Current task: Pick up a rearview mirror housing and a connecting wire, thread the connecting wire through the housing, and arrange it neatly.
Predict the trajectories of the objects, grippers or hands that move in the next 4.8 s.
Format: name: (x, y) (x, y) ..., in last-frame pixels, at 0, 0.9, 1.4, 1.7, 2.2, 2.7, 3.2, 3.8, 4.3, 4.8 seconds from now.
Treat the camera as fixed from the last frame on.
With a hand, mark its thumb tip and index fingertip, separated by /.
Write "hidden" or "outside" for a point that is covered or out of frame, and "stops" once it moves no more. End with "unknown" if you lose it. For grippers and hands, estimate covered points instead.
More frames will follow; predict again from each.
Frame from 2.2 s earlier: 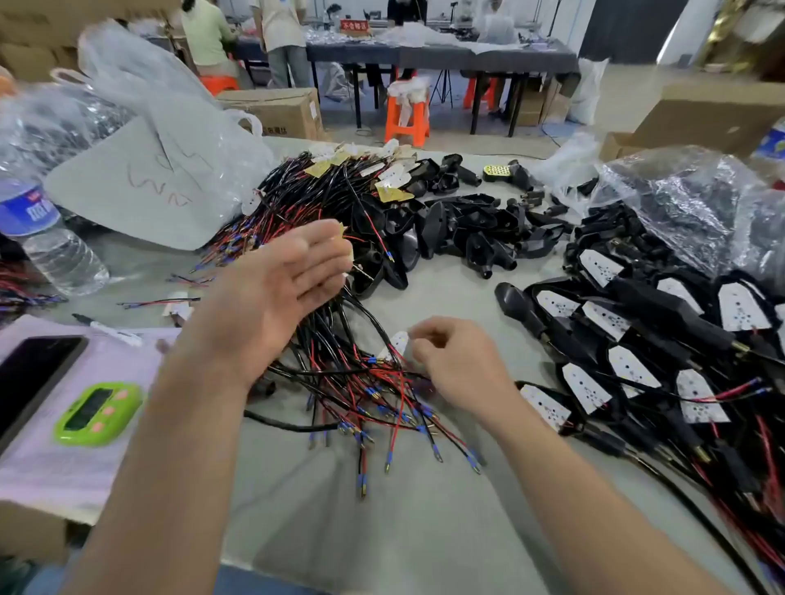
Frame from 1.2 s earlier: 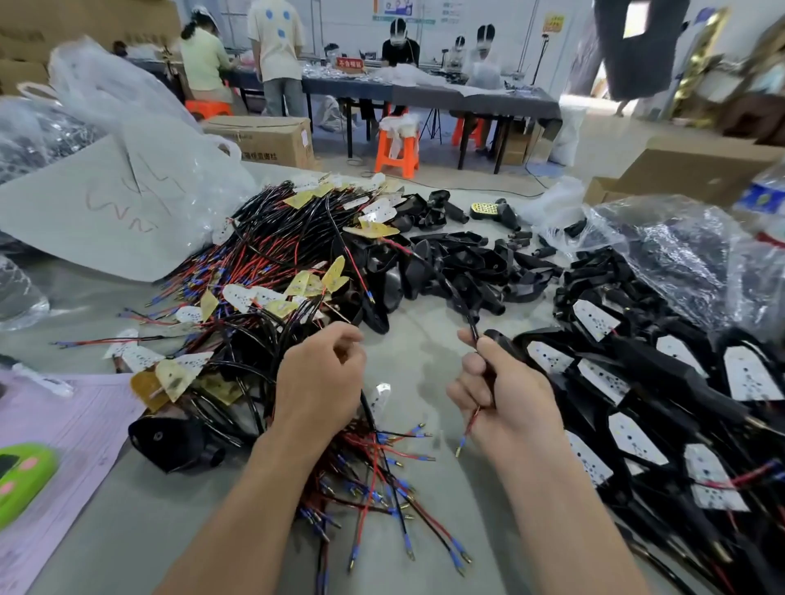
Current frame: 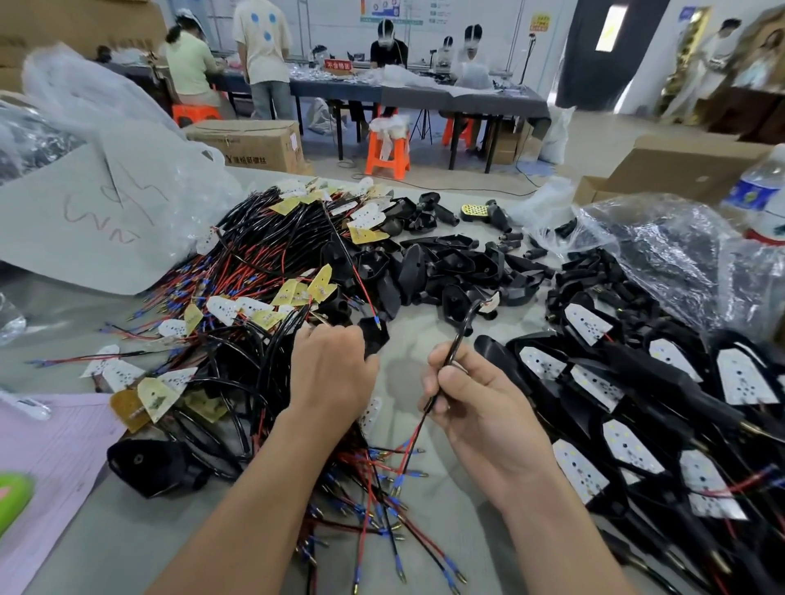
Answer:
black cable with LED board and red lead: (459, 342) (446, 345) (461, 341) (459, 341) (460, 339) (456, 337) (462, 314) (505, 308) (494, 328) (506, 327)
black plastic mirror housing: (370, 335) (416, 384) (423, 374) (422, 374) (424, 372) (414, 361) (393, 356) (415, 368) (418, 378) (416, 377)
left hand: (373, 349)/(359, 361) (386, 363)/(399, 349) (415, 365)/(430, 348) (416, 364)/(430, 353) (415, 362)/(433, 348) (402, 349)/(427, 335) (382, 335)/(422, 332) (407, 355)/(434, 344) (421, 368)/(456, 358) (413, 363)/(444, 344)
right hand: (433, 376)/(429, 364) (432, 376)/(419, 368) (441, 367)/(434, 369) (440, 366)/(432, 367) (442, 367)/(433, 370) (444, 357)/(432, 362) (456, 341)/(441, 334) (476, 333)/(466, 312) (460, 345)/(455, 349) (470, 343)/(472, 342)

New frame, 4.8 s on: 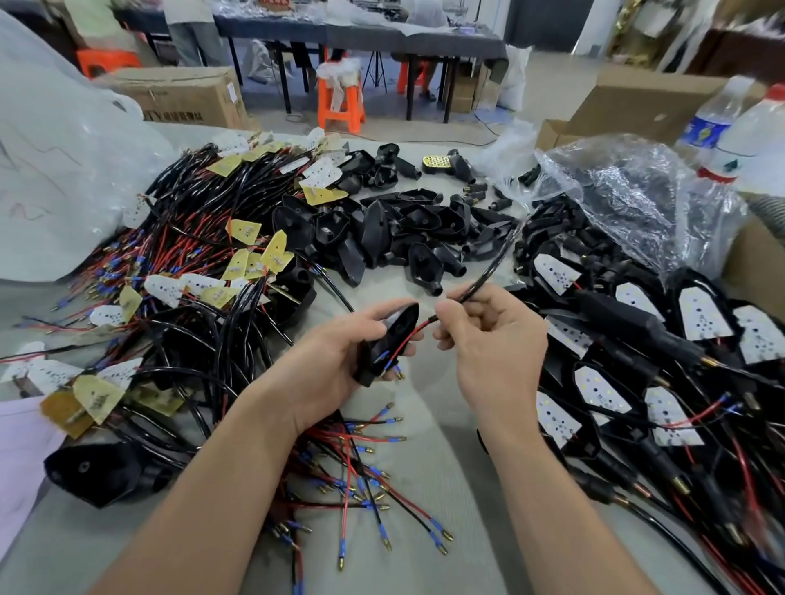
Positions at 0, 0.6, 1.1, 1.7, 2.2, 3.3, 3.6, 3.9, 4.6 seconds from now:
black cable with LED board and red lead: (478, 283) (480, 289) (431, 292) (405, 280) (386, 291) (405, 352) (414, 361) (413, 340) (451, 341)
black plastic mirror housing: (388, 343) (394, 329) (400, 338) (370, 290) (359, 280) (352, 283) (354, 303) (313, 292) (458, 429)
left hand: (384, 330)/(415, 306) (409, 341)/(414, 294) (404, 322)/(424, 297) (352, 282)/(382, 264) (339, 274)/(362, 249) (331, 278)/(353, 243) (344, 286)/(363, 263) (307, 280)/(314, 262) (413, 320)/(424, 327)
right hand: (442, 303)/(444, 302) (441, 311)/(445, 314) (389, 335)/(406, 366) (375, 350)/(413, 353) (362, 354)/(381, 384) (378, 344)/(388, 364) (387, 341)/(407, 364) (400, 340)/(391, 342) (438, 330)/(410, 309)

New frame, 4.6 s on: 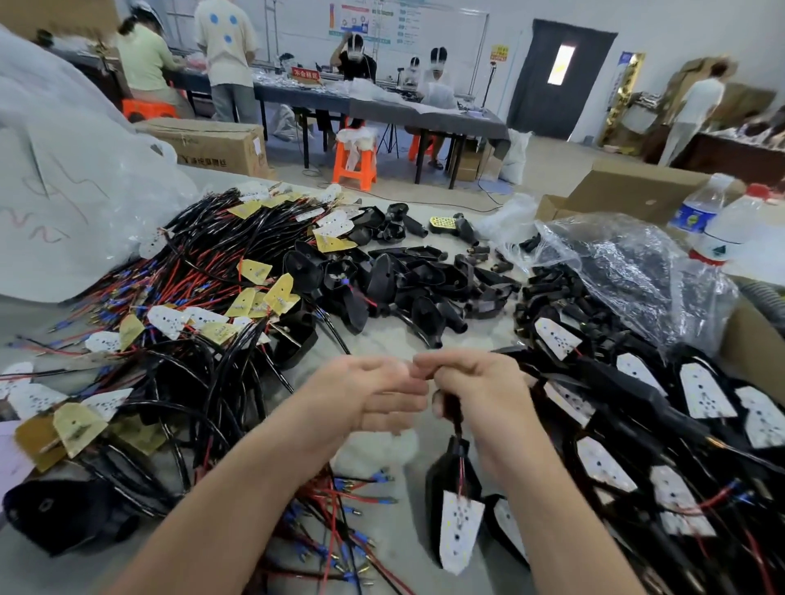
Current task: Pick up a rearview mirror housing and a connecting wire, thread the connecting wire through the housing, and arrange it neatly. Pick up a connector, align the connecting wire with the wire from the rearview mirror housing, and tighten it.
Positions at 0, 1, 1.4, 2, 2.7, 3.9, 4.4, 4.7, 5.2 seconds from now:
black cable with LED board and red lead: (451, 399) (412, 452) (385, 463) (393, 470) (392, 486) (381, 491) (377, 491) (381, 484) (404, 482)
black plastic mirror housing: (454, 497) (466, 575) outside outside outside outside outside outside outside
black cylindrical connector with threaded tip: hidden hidden hidden (564, 274) (448, 358) (457, 353) (449, 358) (433, 366) (432, 375)
left hand: (414, 374)/(424, 382) (365, 341)/(379, 351) (377, 366)/(389, 350) (383, 369)/(387, 374) (392, 367)/(408, 372) (403, 383)/(426, 363) (399, 379)/(417, 377) (410, 390)/(403, 337) (409, 394)/(425, 392)
right hand: (438, 386)/(412, 362) (489, 342)/(460, 343) (603, 322)/(600, 329) (587, 283)/(574, 281) (442, 373)/(464, 356) (466, 346)/(476, 338) (454, 355)/(458, 342) (434, 365)/(437, 352) (422, 378)/(425, 367)

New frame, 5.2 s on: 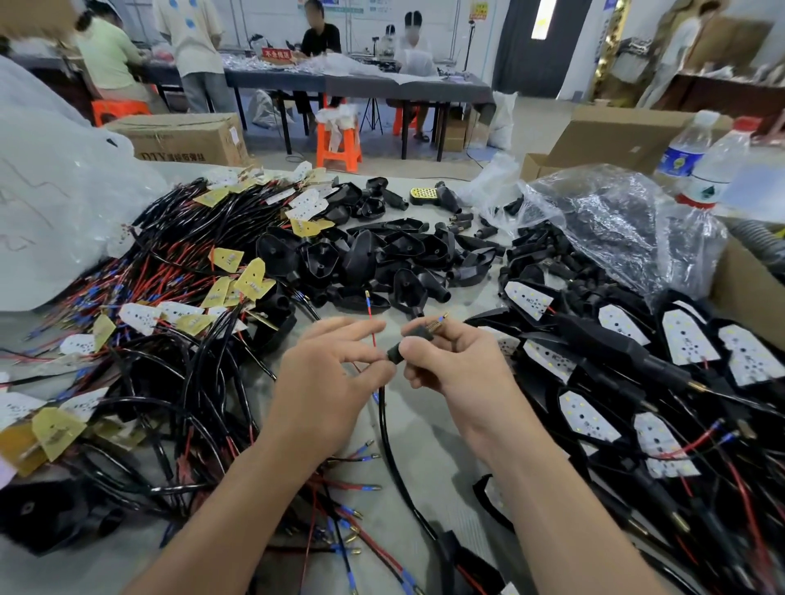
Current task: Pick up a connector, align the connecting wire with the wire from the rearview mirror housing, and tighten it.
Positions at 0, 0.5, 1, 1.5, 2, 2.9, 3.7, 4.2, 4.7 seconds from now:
black cable with LED board and red lead: (388, 451) (375, 455) (395, 457) (437, 451) (432, 455) (420, 446) (392, 459) (371, 458) (375, 459)
black cylindrical connector with threaded tip: (408, 345) (417, 350) (427, 352) (419, 350) (423, 349) (436, 340) (417, 342) (409, 358) (416, 354)
left hand: (389, 366)/(401, 361) (356, 315)/(362, 312) (372, 364)/(365, 386) (383, 372)/(374, 390) (379, 362)/(378, 373) (394, 347)/(389, 345) (400, 354)/(389, 354) (404, 390)/(389, 404) (396, 373)/(382, 395)
right hand: (398, 349)/(401, 337) (435, 317)/(406, 329) (443, 325)/(419, 337) (441, 322)/(419, 333) (444, 322)/(420, 332) (461, 319)/(434, 326) (442, 316)/(429, 330) (425, 330)/(422, 340) (432, 326)/(424, 341)

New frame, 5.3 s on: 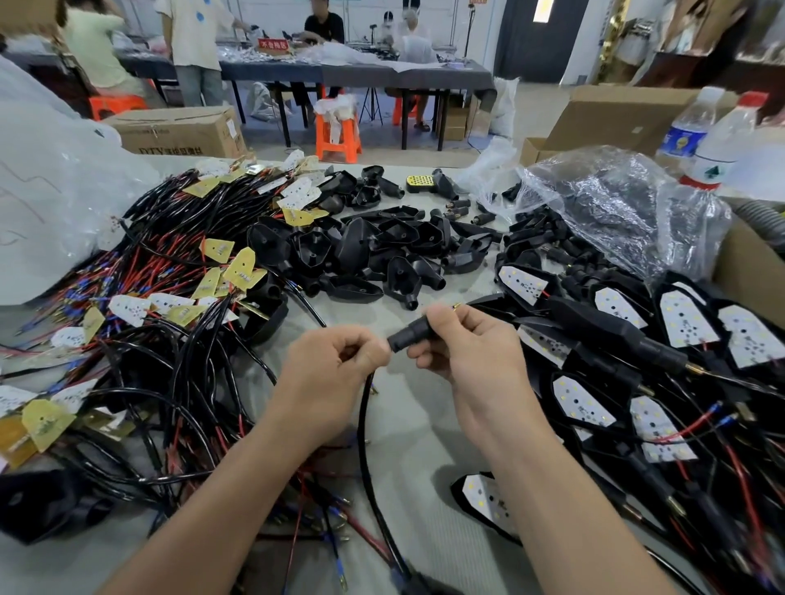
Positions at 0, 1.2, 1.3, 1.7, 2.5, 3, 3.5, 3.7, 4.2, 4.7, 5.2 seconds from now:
black cable with LED board and red lead: (363, 442) (382, 441) (375, 434) (389, 428) (353, 386) (344, 377) (351, 368) (362, 368) (370, 353) (439, 337) (453, 289)
black plastic mirror housing: (415, 585) hidden hidden hidden (360, 536) (292, 542) (297, 537) (284, 563) (319, 550) (317, 479) (361, 409)
black cylindrical connector with threaded tip: (411, 334) (416, 359) (415, 354) (415, 347) (424, 322) (422, 328) (410, 336) (409, 343) (399, 339) (408, 361) (409, 336)
left hand: (382, 343)/(387, 358) (415, 360)/(421, 398) (410, 362)/(411, 383) (400, 346)/(414, 388) (377, 344)/(390, 347) (365, 348)/(369, 377) (381, 346)/(387, 337) (403, 351)/(415, 341) (399, 344)/(415, 339) (407, 379)/(398, 391) (393, 346)/(412, 365)
right hand: (430, 307)/(427, 326) (453, 280)/(438, 297) (460, 281)/(446, 300) (466, 274)/(448, 283) (449, 310)/(433, 307) (449, 320)/(431, 313) (435, 312)/(425, 331) (410, 320)/(406, 357) (437, 295)/(422, 332) (522, 272)/(500, 289) (419, 310)/(412, 321)

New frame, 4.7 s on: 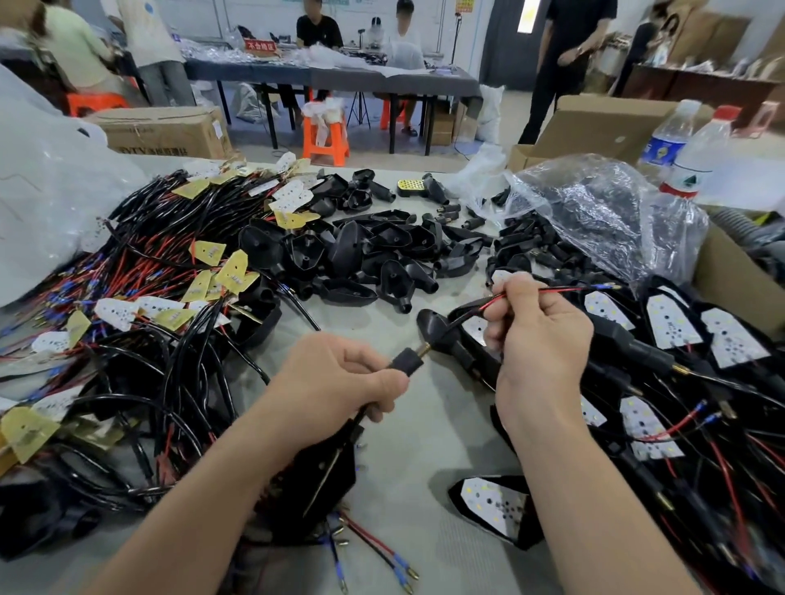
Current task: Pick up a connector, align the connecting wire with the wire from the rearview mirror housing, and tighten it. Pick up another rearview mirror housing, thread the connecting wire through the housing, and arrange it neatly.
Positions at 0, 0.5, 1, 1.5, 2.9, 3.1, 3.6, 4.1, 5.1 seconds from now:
black cable with LED board and red lead: (435, 340) (450, 293) (485, 300) (489, 329) hidden hidden (582, 466) (582, 466) hidden
black plastic mirror housing: (313, 485) (357, 413) (360, 355) (352, 353) hidden (455, 387) (476, 393) (476, 393) hidden
black cylindrical connector with threaded tip: (404, 364) (405, 339) (423, 325) (409, 347) hidden hidden (528, 426) (528, 426) hidden
black cable with LED board and red lead: (300, 312) (300, 312) (300, 312) (300, 312) (300, 312) (300, 312) (295, 315) (308, 302) (435, 258)
left hand: (404, 382)/(394, 394) (390, 349)/(408, 369) (358, 336)/(378, 336) (350, 333)/(367, 337) (365, 331)/(370, 322) (328, 319)/(335, 312) (230, 333)/(219, 285) (302, 304)/(318, 296) (333, 324)/(343, 277)
right hand: (515, 276)/(495, 293) (415, 313)/(408, 324) (440, 304)/(438, 316) (421, 341)/(421, 338) (524, 395)/(517, 338) (483, 401)/(466, 351) (324, 347)/(335, 346) (347, 382)/(346, 395) (404, 303)/(396, 313)

